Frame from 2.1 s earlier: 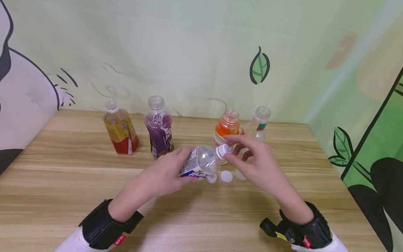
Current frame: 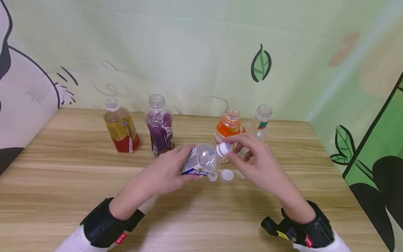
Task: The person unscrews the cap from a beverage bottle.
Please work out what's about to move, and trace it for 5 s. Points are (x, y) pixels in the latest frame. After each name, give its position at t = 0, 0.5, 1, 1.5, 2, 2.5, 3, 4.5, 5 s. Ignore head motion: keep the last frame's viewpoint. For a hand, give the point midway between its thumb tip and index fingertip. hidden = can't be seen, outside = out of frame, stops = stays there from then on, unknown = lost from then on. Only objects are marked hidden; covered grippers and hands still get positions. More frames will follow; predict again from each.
clear plastic bottle with blue and white label: (200, 160) (200, 161) (200, 161) (200, 161) (200, 161) (200, 161) hidden (195, 145) (193, 143)
white bottle cap with blue print: (225, 148) (225, 149) (225, 149) (225, 148) (225, 149) (225, 149) (226, 150) (244, 145) (248, 155)
right hand: (222, 148) (222, 148) (221, 148) (222, 148) (220, 148) (222, 149) (222, 148) (237, 144) (239, 153)

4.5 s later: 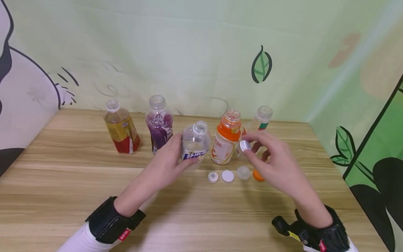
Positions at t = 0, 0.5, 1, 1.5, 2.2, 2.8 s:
clear plastic bottle with blue and white label: (195, 146) (193, 144) (193, 144) (193, 143) (197, 140) (195, 137)
white bottle cap with blue print: (244, 146) (249, 156) (255, 164) (266, 164) (271, 166) (269, 172)
left hand: (192, 146) (190, 143) (190, 142) (190, 141) (193, 136) (192, 132)
right hand: (237, 145) (239, 154) (246, 162) (256, 162) (264, 164) (263, 170)

